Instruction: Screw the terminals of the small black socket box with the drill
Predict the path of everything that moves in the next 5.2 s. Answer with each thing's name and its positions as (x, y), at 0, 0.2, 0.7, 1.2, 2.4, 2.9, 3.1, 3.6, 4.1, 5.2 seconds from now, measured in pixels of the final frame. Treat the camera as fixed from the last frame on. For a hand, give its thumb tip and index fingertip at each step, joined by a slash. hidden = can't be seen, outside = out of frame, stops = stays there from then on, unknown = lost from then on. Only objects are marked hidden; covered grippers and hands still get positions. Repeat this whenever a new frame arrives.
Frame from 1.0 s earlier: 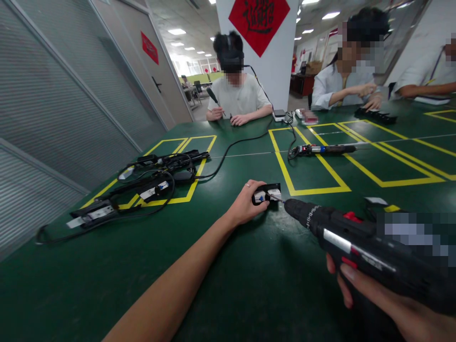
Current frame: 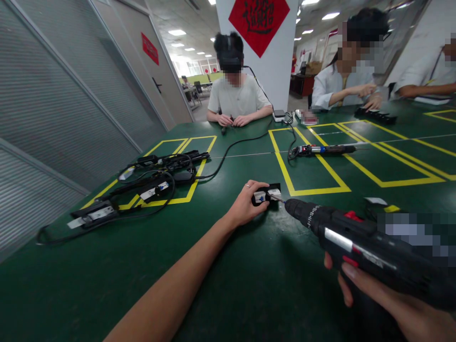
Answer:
left hand: (250, 202)/(254, 187) (250, 202)/(255, 193) (251, 202)/(255, 194) (251, 202)/(255, 193) (249, 193)/(252, 191) stops

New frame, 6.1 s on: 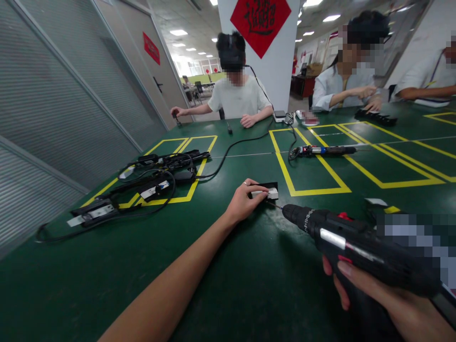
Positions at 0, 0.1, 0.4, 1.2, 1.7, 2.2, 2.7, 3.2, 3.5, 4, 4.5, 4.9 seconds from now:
right hand: (328, 266)/(316, 271) (329, 265)/(314, 271) (329, 264)/(315, 270) (330, 265)/(316, 270) (329, 262)/(315, 270) (327, 260)/(314, 269) (329, 263)/(314, 270) (328, 262)/(314, 271) (326, 260)/(314, 271) (324, 253)/(313, 264) (331, 260)/(314, 266) (328, 257)/(312, 264)

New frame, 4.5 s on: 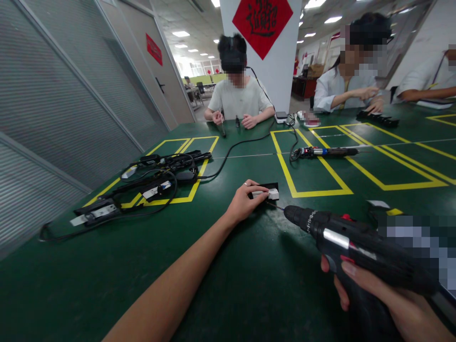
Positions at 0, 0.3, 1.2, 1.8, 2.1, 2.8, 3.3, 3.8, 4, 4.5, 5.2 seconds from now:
right hand: (331, 261)/(315, 268) (329, 259)/(313, 265) (328, 264)/(313, 269) (328, 266)/(314, 270) (328, 266)/(312, 272) (326, 263)/(309, 270) (328, 265)/(312, 276) (326, 259)/(310, 269) (330, 263)/(317, 278) (324, 256)/(311, 269) (326, 257)/(312, 272)

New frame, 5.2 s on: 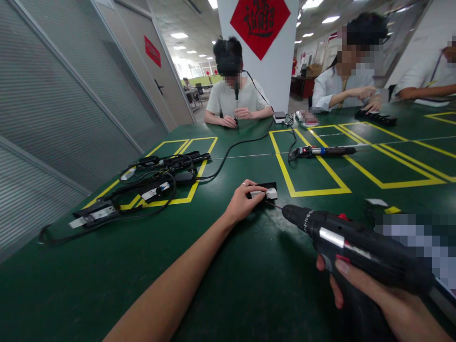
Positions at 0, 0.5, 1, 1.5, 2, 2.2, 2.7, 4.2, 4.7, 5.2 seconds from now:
black cordless drill: (358, 256) (358, 256) (358, 256) (359, 256) (358, 256) (358, 256) (358, 256) (324, 252) (295, 257) (301, 268)
left hand: (248, 193)/(252, 190) (247, 193)/(251, 189) (248, 193)/(252, 189) (248, 193)/(252, 189) (247, 193)/(251, 190) (247, 193)/(251, 190) (247, 193)/(251, 190) (246, 193)/(251, 190) (245, 194)/(251, 188) (251, 208)/(254, 189)
right hand: (324, 256)/(310, 271) (323, 256)/(308, 269) (323, 258)/(308, 268) (325, 258)/(311, 275) (328, 261)/(309, 268) (326, 261)/(310, 270) (326, 259)/(311, 270) (305, 268)/(302, 215) (273, 279)/(269, 230) (252, 183)/(253, 172)

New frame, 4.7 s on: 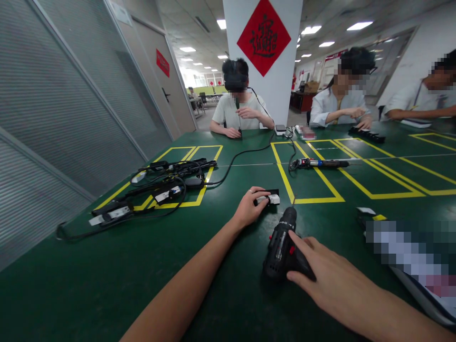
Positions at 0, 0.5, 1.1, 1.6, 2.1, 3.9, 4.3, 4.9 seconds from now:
black cordless drill: (294, 255) (299, 264) stops
left hand: (251, 199)/(255, 194) (256, 212)/(258, 195) (251, 206)/(255, 195) (251, 206)/(256, 196) (253, 206)/(256, 196) outside/(210, 311) unknown
right hand: (276, 269)/(272, 230) (257, 189)/(258, 180) (255, 193)/(256, 186) (255, 194)/(257, 187) (256, 194)/(257, 187) (260, 196)/(255, 191) (255, 199)/(255, 192) (257, 192)/(253, 189)

